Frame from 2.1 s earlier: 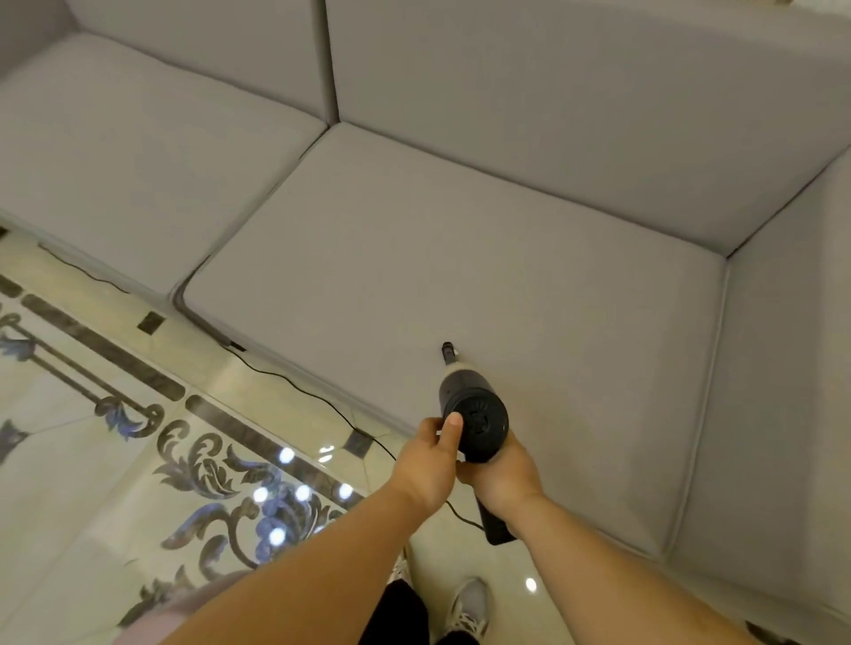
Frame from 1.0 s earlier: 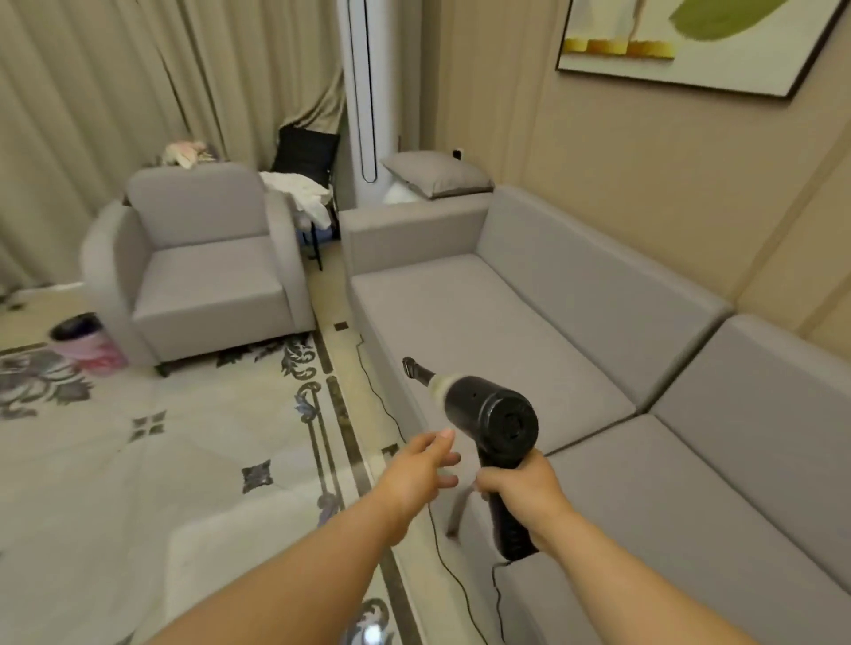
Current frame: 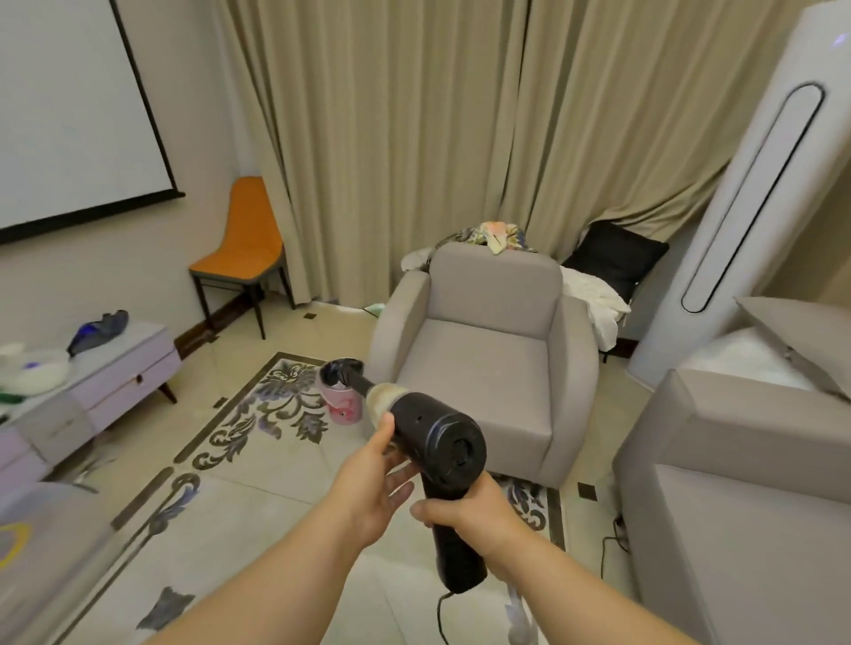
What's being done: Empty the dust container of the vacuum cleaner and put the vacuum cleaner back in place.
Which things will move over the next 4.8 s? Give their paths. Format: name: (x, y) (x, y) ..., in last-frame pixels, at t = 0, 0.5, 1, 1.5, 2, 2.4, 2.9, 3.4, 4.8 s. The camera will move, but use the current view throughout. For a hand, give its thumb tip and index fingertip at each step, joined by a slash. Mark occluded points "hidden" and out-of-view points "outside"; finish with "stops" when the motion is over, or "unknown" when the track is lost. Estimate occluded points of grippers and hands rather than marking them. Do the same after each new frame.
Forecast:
black corded handheld vacuum cleaner: (433, 436) (361, 311) (353, 292) (359, 298) (375, 295) (379, 303) (369, 318) (374, 319) (380, 326)
left hand: (392, 415)/(413, 431) (338, 304)/(349, 315) (338, 286)/(343, 296) (345, 297)/(347, 305) (362, 297)/(363, 302) (360, 302)/(351, 313) (363, 307)/(347, 307) (339, 300)/(338, 304) (345, 310)/(343, 309)
right hand: (410, 513)/(420, 478) (346, 341)/(351, 338) (341, 308)/(345, 305) (344, 305)/(348, 303) (361, 290)/(366, 296) (369, 296)/(391, 284) (349, 311)/(357, 310) (356, 310)/(358, 308) (365, 319)/(367, 318)

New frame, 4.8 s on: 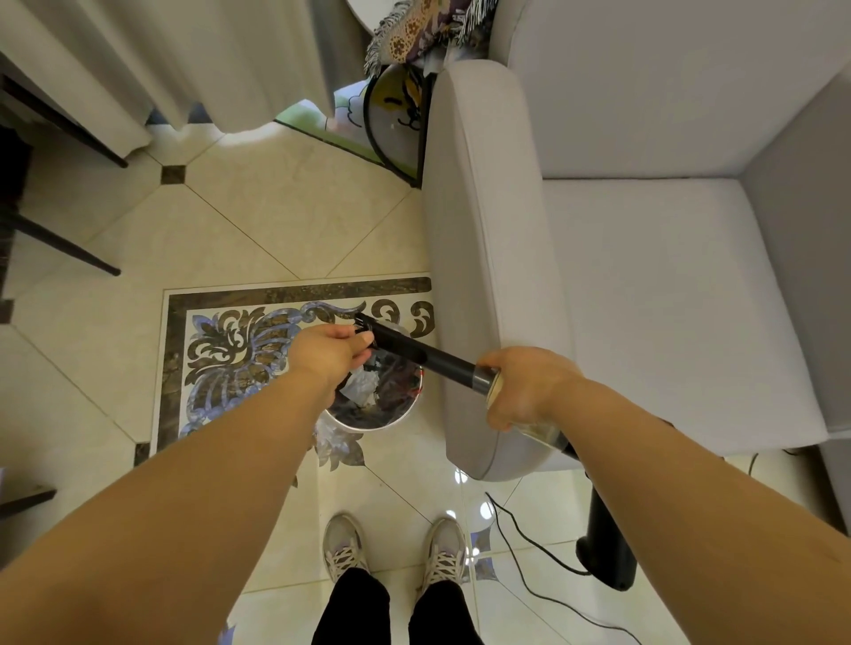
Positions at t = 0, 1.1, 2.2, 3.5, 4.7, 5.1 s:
black corded handheld vacuum cleaner: (552, 434) (541, 449) (589, 468) hidden hidden outside
left hand: (368, 338)/(356, 330) (339, 350)/(344, 340) (448, 326)/(454, 348) outside outside outside
right hand: (491, 421)/(472, 384) (479, 429)/(464, 390) (538, 436)/(599, 287) unknown

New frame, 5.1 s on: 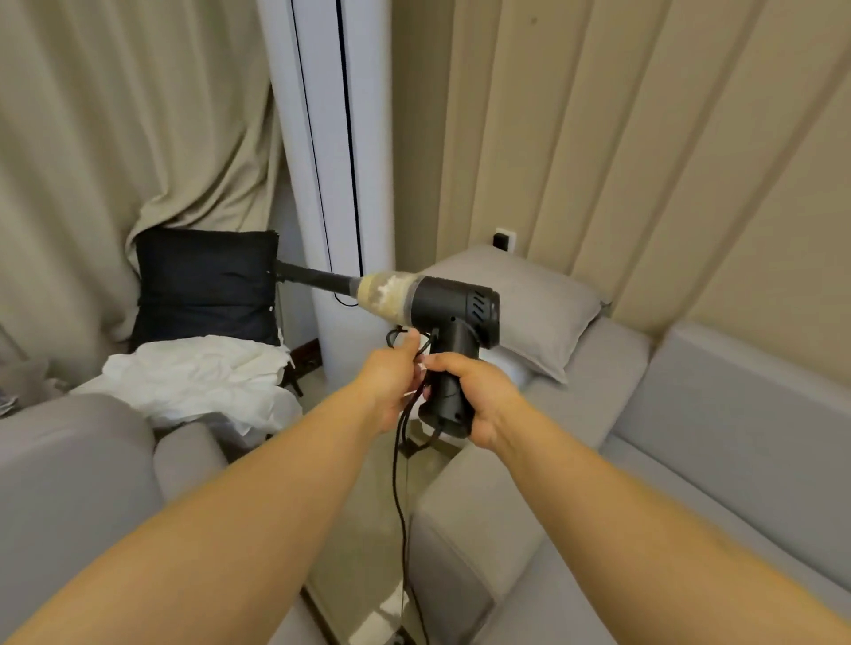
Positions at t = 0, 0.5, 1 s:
black corded handheld vacuum cleaner: (428, 306) (506, 252) (612, 289)
left hand: (412, 328)/(432, 353) (319, 324)/(306, 341) (473, 261)/(484, 285)
right hand: (419, 366)/(426, 364) (481, 290)/(494, 294) (586, 316)/(600, 320)

